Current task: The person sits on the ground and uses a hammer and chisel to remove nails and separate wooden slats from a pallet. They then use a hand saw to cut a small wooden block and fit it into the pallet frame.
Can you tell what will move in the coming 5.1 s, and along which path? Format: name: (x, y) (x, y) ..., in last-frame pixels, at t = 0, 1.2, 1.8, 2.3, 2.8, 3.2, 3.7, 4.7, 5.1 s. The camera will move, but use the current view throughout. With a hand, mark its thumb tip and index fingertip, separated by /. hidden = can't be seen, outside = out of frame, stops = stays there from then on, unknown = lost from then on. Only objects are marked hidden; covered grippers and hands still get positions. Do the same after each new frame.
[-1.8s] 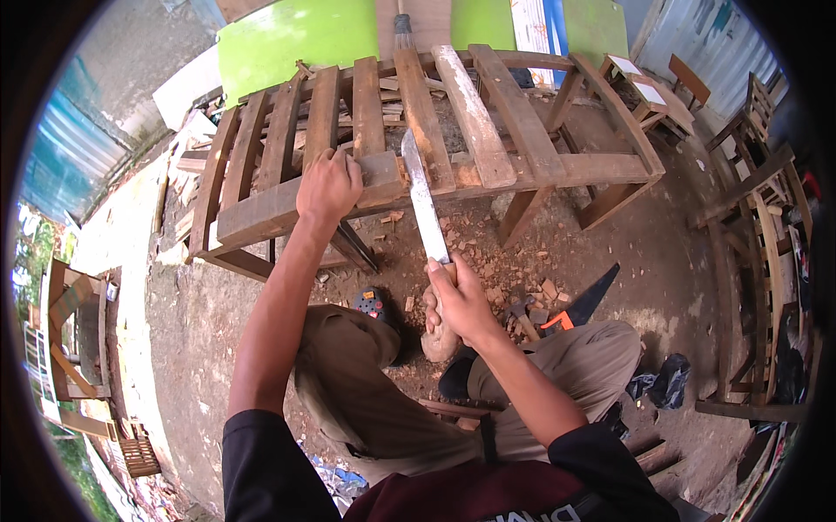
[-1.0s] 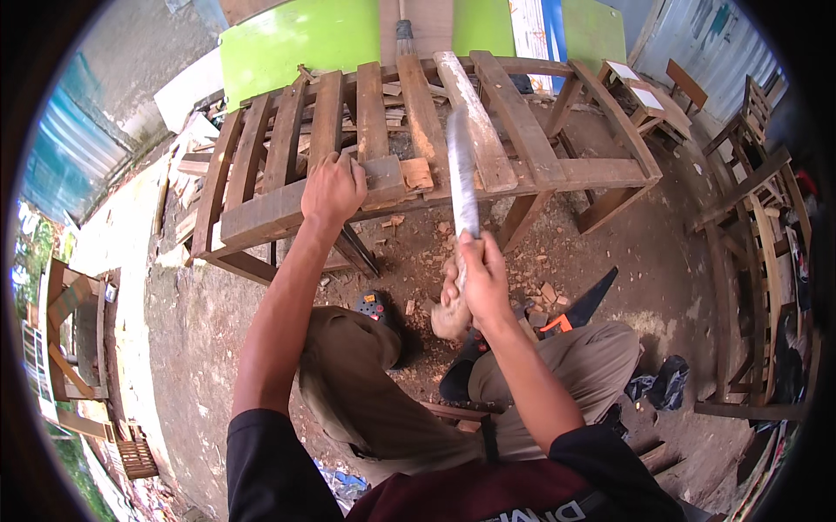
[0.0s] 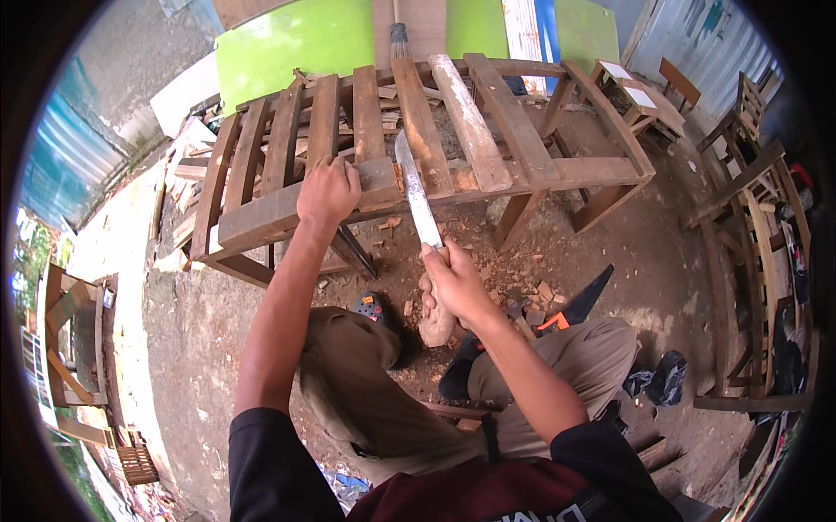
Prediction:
machete with wooden handle: (426, 230) (430, 234) (418, 236) (427, 230) (442, 207) (438, 231) (529, 294) (496, 293) (381, 314)
short wooden beam with notched end: (313, 202) (309, 203) (306, 203) (305, 201) (308, 198) (303, 196) (309, 192) (376, 323) (349, 342)
left hand: (349, 164)/(342, 169) (342, 165)/(337, 171) (342, 163)/(335, 172) (340, 162)/(333, 168) (340, 159)/(333, 164) (341, 157)/(333, 162) (373, 191)/(331, 142) (362, 307)/(340, 304) (306, 345)/(311, 333)
right hand: (436, 239)/(434, 246) (435, 249)/(432, 258) (424, 247)/(425, 255) (424, 238)/(426, 251) (429, 229)/(429, 241) (436, 244)/(437, 257) (511, 328)/(514, 323) (476, 343)/(483, 337) (397, 365)/(410, 368)

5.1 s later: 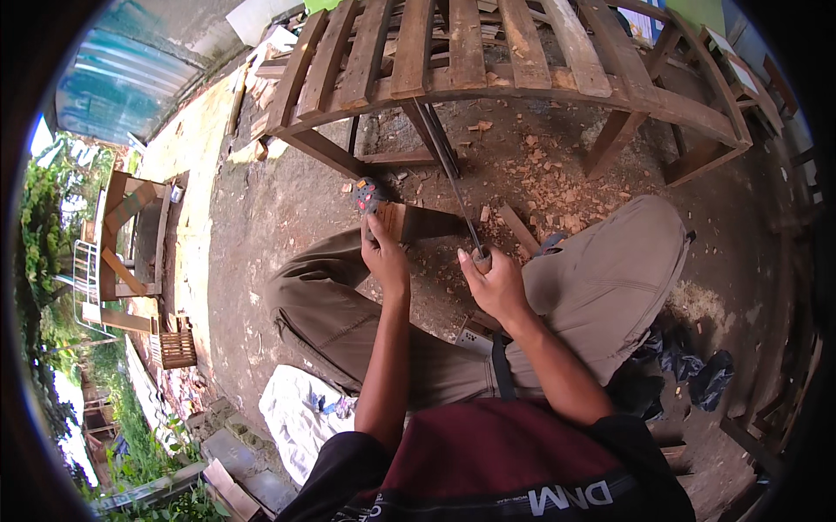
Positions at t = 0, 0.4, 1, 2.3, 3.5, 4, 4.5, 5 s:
machete with wooden handle: (457, 196) (396, 236) (397, 252) (409, 255) (423, 236) (417, 257) (422, 234) (406, 241)
short wooden beam with notched end: (418, 223) (402, 235) (407, 236) (402, 224) (402, 231) stops
left hand: (371, 216)/(379, 208) (357, 241)/(370, 237) (370, 253)/(389, 251) (360, 239)/(378, 240) (361, 248)/(373, 241) (369, 249)/(379, 245) (359, 248)/(365, 239) (353, 249)/(364, 243)
right hand: (463, 253)/(476, 262) (416, 291)/(428, 289) (426, 299)/(441, 301) (434, 300)/(452, 302) (437, 273)/(450, 297) (439, 278)/(448, 314) (444, 260)/(446, 292) (434, 273)/(436, 305)

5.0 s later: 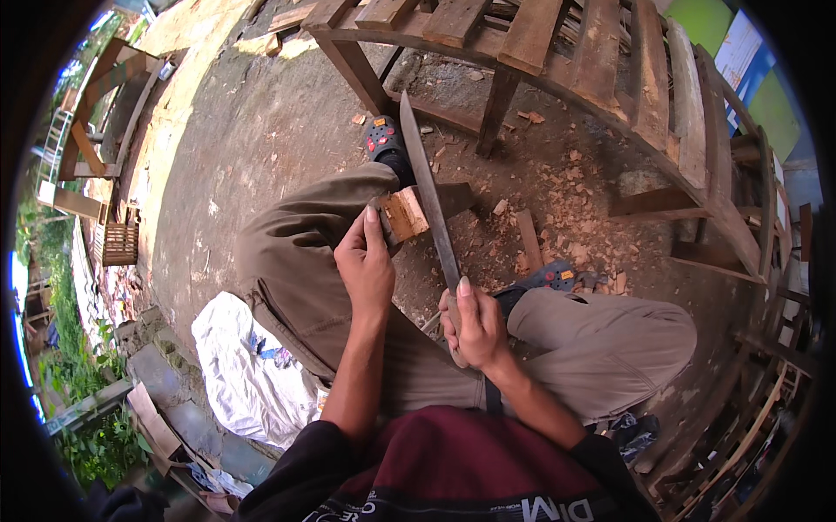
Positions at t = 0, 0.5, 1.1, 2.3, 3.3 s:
machete with wooden handle: (438, 228) (459, 207) (412, 239) (411, 242) (510, 248)
short wooden beam with notched end: (428, 209) (425, 209) (434, 206) (438, 211) (404, 206)
left hand: (368, 213)/(379, 206) (366, 217)/(377, 210) (376, 211)/(387, 206) (377, 215)/(388, 211) (335, 206)/(332, 194)
right hand: (463, 283)/(445, 311) (464, 280)/(446, 311) (439, 298)/(448, 299) (442, 303)/(449, 308) (494, 262)/(495, 287)

